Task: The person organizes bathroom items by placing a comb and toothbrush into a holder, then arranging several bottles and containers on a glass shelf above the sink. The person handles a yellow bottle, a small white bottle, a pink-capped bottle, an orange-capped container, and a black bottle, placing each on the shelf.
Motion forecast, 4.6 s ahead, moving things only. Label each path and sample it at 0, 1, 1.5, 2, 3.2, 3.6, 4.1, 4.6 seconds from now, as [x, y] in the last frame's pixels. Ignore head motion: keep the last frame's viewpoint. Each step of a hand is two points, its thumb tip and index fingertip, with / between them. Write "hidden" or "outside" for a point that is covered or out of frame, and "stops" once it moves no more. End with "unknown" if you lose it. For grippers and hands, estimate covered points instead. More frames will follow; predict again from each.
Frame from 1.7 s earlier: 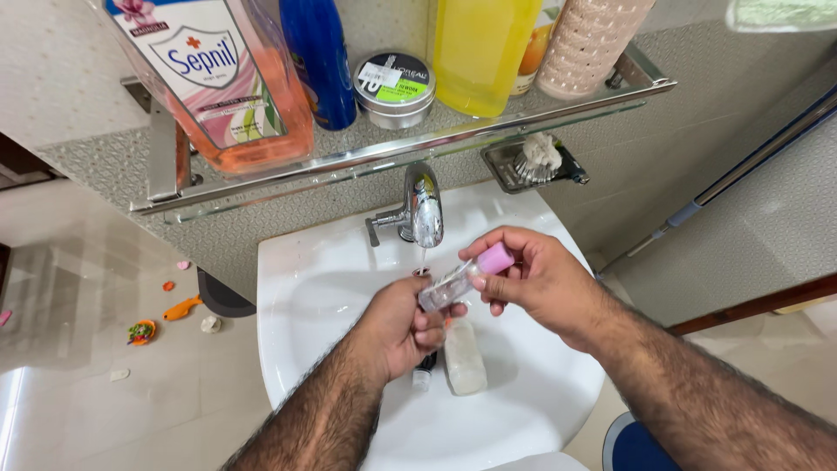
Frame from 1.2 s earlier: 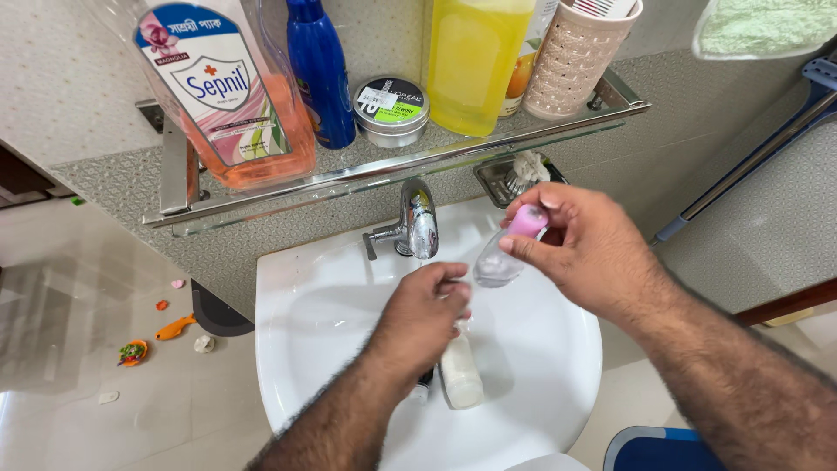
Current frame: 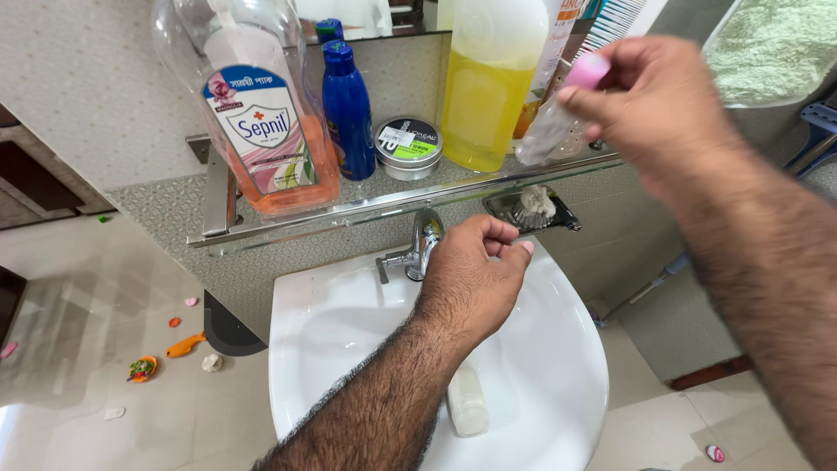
clear bottle with pink cap: [556, 115] [578, 102] [551, 129] [546, 136] [525, 171] hidden hidden hidden
left hand: [528, 250]/[515, 246] [537, 186]/[535, 181] [512, 229]/[517, 226] [514, 231]/[520, 229] [417, 263]/[429, 292] [407, 314]/[418, 332] [407, 353]/[419, 363] [402, 287]/[374, 249]
right hand: [563, 94]/[569, 73] [591, 65]/[591, 43] [557, 99]/[552, 79] [555, 101]/[559, 79] [521, 313]/[517, 288] [504, 368]/[499, 352] [467, 405]/[499, 379] [463, 404]/[494, 375]

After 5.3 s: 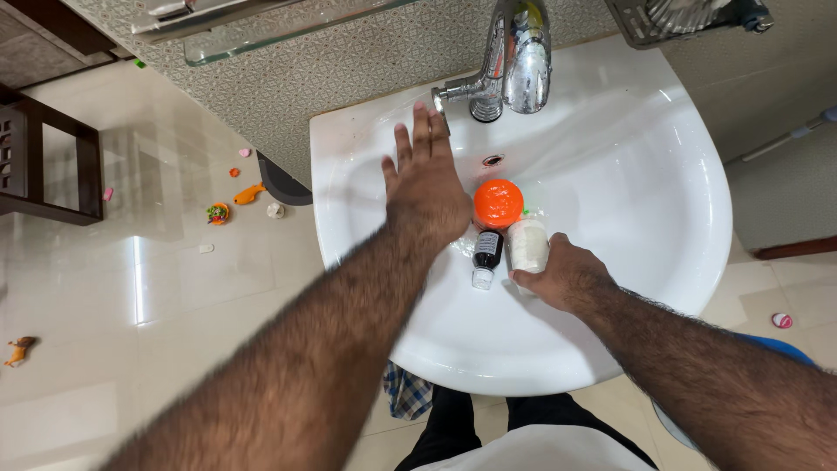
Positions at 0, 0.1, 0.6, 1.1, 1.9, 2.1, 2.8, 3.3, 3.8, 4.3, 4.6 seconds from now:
small white bottle: [528, 251] [528, 250] [530, 253] [641, 213] [563, 250] [546, 259] [507, 252] stops
orange Sunsilk jar: [498, 205] [498, 205] [498, 205] [498, 205] [498, 205] [498, 205] [489, 203] [488, 200] [482, 196] [512, 179] [557, 184]
small black bottle with white cap: [487, 254] [487, 254] [487, 254] [488, 250] [490, 245] [490, 244] [468, 240] [460, 240] [459, 230] stops
left hand: [446, 194]/[428, 113] [450, 201]/[415, 126] [451, 257]/[406, 194] [584, 259]/[552, 175] [504, 271]/[485, 252] [500, 264]/[482, 250] [479, 262]/[456, 245] [459, 259]/[437, 241] [468, 245]/[448, 231] [467, 204]/[476, 216] [500, 169]/[538, 193]
right hand: [514, 278]/[556, 255] [514, 278]/[558, 256] [538, 260]/[567, 254] [630, 222]/[619, 216] [542, 287]/[578, 248] [537, 298]/[570, 262] [495, 242]/[536, 210] [489, 233]/[518, 190] [471, 224]/[509, 188] [488, 216]/[528, 175] [529, 232]/[557, 155]

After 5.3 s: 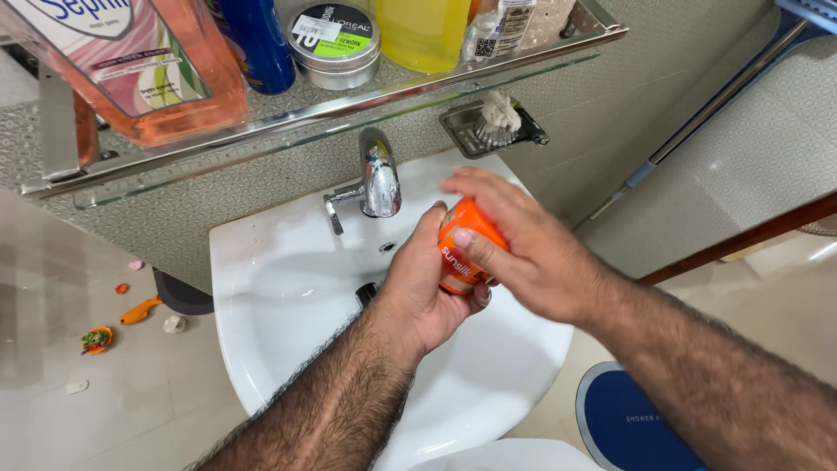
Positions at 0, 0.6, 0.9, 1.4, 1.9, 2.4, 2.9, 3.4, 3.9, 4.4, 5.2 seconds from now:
orange Sunsilk jar: [468, 246] [494, 203] [486, 217] [522, 158] [493, 106] [421, 23] outside outside outside [340, 35] [340, 35]
left hand: [440, 203]/[485, 222] [431, 184]/[511, 204] [424, 193]/[502, 240] [392, 216]/[433, 232] [404, 126]/[431, 141] [328, 82]/[326, 83] [298, 41]/[299, 9] [307, 35]/[300, 17] [326, 35]/[315, 16] [316, 41]/outside [283, 66]/[277, 46]
right hand: [461, 241]/[453, 184] [489, 201]/[491, 132] [462, 277]/[490, 125] [524, 219]/[513, 102] [515, 132]/[481, 38] [375, 73]/outside [291, 21]/outside [316, 25]/outside [309, 23]/outside [329, 25]/outside [402, 69]/[404, 66]

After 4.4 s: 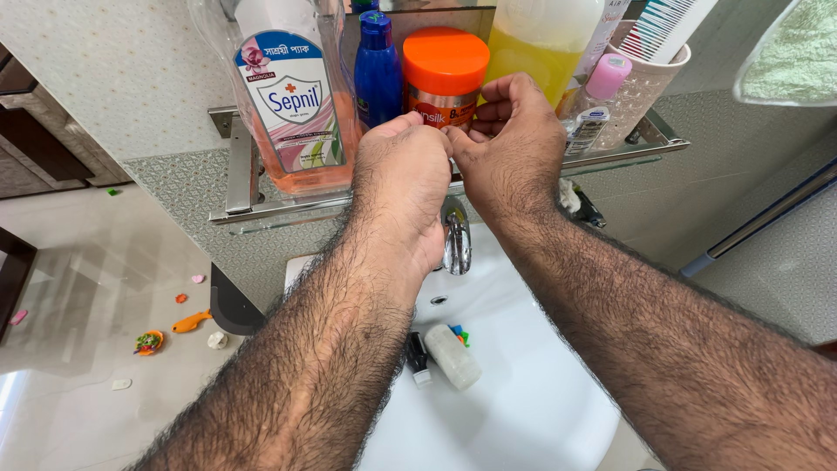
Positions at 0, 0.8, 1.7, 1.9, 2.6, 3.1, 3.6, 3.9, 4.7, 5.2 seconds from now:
small black bottle with white cap: [417, 356] [417, 356] [417, 356] [417, 356] [417, 356] [417, 356] [416, 348] [422, 349] [485, 344] [540, 274]
left hand: [445, 143]/[450, 113] [425, 160]/[418, 144] [404, 335]/[412, 345] [396, 348]/[404, 355] [406, 375]/[404, 361] [423, 376]/[410, 370] [431, 365]/[407, 373] [433, 364]/[413, 381] [480, 352]/[457, 353] [550, 264]/[515, 238]
right hand: [449, 129]/[482, 100] [503, 169]/[505, 167] [505, 346]/[506, 359] [503, 372]/[505, 378] [524, 389]/[525, 388] [537, 400]/[539, 401] [548, 410]/[550, 414] [540, 405]/[541, 409] [476, 369]/[470, 326] [517, 293]/[509, 278]

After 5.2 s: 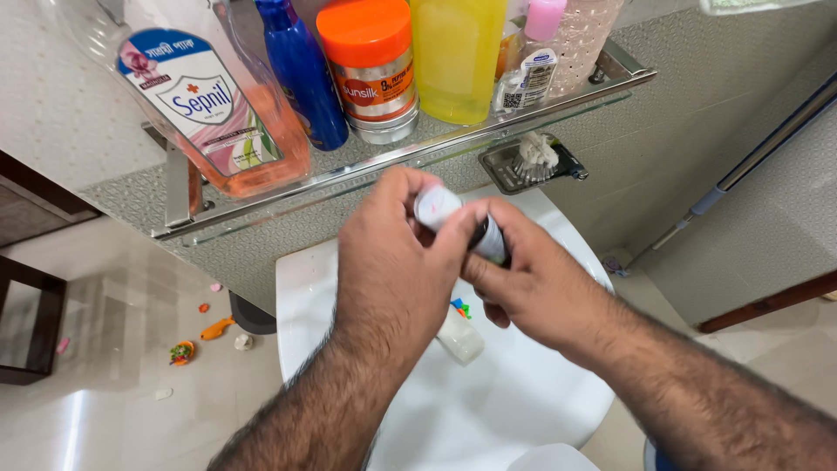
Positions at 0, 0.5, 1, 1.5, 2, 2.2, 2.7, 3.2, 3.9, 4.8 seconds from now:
small black bottle with white cap: [471, 230] [498, 217] [487, 226] [423, 158] [345, 92] [339, 95] [330, 113] [328, 124] [332, 120] [336, 115]
left hand: [473, 219]/[439, 198] [427, 225]/[423, 211] [514, 257]/[489, 216] [446, 173]/[427, 154] [385, 112]/[341, 78] [373, 117]/[328, 89] [343, 138]/[315, 111] [334, 159]/[305, 141] [337, 153]/[309, 144] [329, 150]/[315, 148]
right hand: [453, 254]/[453, 240] [494, 216]/[468, 233] [479, 290]/[455, 241] [472, 285]/[463, 261] [437, 170]/[443, 153] [373, 149]/[383, 102] [355, 149]/[365, 119] [362, 148]/[366, 130] [364, 150]/[365, 129] [372, 154]/[368, 135]

